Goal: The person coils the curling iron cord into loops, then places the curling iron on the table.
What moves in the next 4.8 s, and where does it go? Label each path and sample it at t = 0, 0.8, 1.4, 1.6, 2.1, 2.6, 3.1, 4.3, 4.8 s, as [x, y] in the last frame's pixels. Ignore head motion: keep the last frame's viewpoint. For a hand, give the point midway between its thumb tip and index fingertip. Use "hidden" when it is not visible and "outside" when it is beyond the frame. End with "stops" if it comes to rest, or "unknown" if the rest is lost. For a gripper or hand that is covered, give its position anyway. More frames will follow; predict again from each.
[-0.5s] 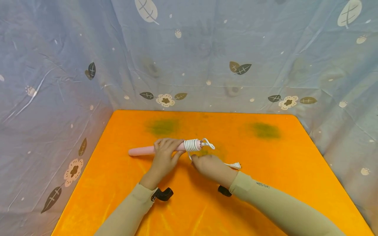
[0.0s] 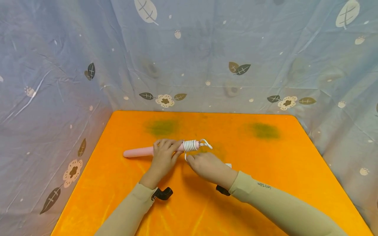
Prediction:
pink curling iron with white cord: [164, 149] [167, 153] [168, 157] [169, 156] [168, 152] [166, 149] [164, 151] [169, 159] [171, 160]
left hand: [184, 147] [186, 153] [187, 159] [188, 159] [186, 152] [183, 148] [184, 149] [188, 166] [190, 164]
right hand: [193, 163] [192, 151] [195, 140] [196, 140] unknown

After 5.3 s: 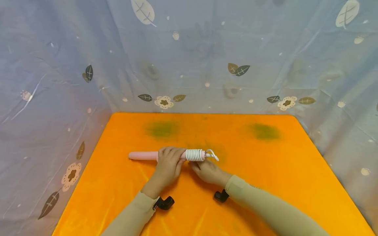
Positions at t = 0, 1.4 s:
left hand: [187, 155] [183, 148]

